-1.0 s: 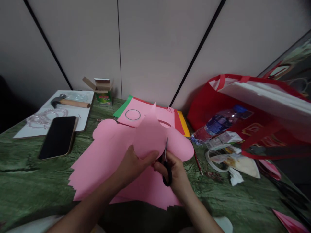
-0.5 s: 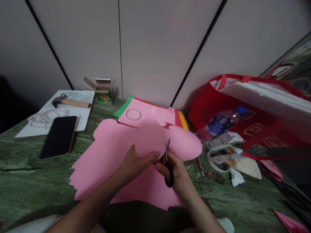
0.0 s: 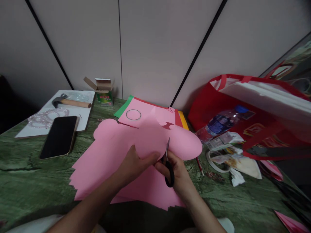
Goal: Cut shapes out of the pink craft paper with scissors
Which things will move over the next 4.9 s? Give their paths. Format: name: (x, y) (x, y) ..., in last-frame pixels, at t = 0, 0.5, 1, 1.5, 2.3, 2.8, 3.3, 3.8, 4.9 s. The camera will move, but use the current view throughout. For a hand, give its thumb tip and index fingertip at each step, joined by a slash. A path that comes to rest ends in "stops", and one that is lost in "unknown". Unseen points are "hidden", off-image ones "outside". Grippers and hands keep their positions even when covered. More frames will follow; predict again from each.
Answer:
left hand: (158, 153)/(153, 147) (159, 152)/(153, 146) (157, 152)/(156, 147) (156, 152)/(156, 148) (156, 151)/(155, 159) (157, 151)/(158, 160) (155, 147)/(153, 156) (154, 149)/(154, 157) (154, 155)/(147, 161)
right hand: (154, 163)/(163, 167) (153, 162)/(158, 165) (153, 162)/(156, 164) (154, 162)/(158, 165) (154, 162)/(160, 165) (155, 161)/(160, 165) (155, 161)/(161, 165) (155, 161)/(159, 164) (153, 163)/(157, 165)

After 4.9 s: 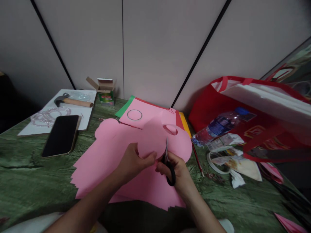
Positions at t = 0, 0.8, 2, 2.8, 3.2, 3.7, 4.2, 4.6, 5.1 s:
left hand: (155, 155)/(148, 160) (154, 155)/(150, 158) (153, 153)/(147, 159) (153, 151)/(149, 158) (154, 150)/(151, 157) (154, 150)/(151, 156) (153, 146)/(150, 153) (156, 148)/(154, 163) (155, 150)/(150, 162)

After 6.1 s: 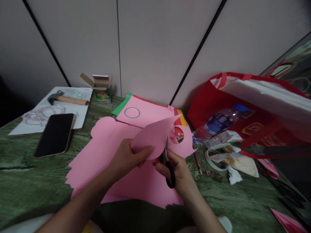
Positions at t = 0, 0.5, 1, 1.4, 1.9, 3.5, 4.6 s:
left hand: (152, 150)/(143, 163) (154, 152)/(144, 163) (152, 152)/(144, 162) (153, 155)/(144, 162) (154, 153)/(144, 162) (150, 147)/(143, 157) (154, 153)/(147, 169)

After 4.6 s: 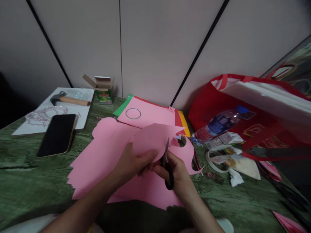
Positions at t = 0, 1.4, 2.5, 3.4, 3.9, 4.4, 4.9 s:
left hand: (155, 154)/(149, 169) (155, 153)/(149, 167) (153, 151)/(147, 165) (152, 145)/(146, 162) (151, 144)/(143, 162) (155, 147)/(148, 164) (157, 153)/(151, 166)

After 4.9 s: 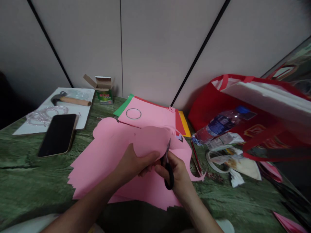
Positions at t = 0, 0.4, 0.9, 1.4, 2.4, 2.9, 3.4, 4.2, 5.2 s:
pink paper piece with rounded cutout shape: (152, 142) (152, 142) (151, 142) (151, 142) (151, 140) (151, 138) (151, 136) (152, 142) (152, 142)
left hand: (158, 153)/(152, 166) (157, 153)/(150, 166) (156, 153)/(150, 166) (157, 153)/(150, 165) (154, 151)/(148, 167) (154, 151)/(148, 167) (153, 144)/(151, 165) (157, 155)/(154, 169) (158, 155)/(155, 170)

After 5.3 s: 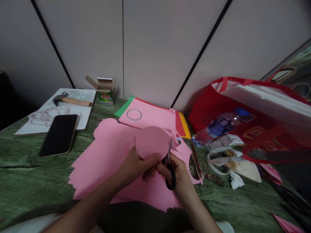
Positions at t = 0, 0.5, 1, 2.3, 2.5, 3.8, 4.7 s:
left hand: (159, 156)/(156, 171) (160, 156)/(156, 171) (159, 155)/(156, 170) (156, 152)/(151, 170) (155, 148)/(151, 167) (158, 154)/(148, 173) (155, 152)/(147, 172)

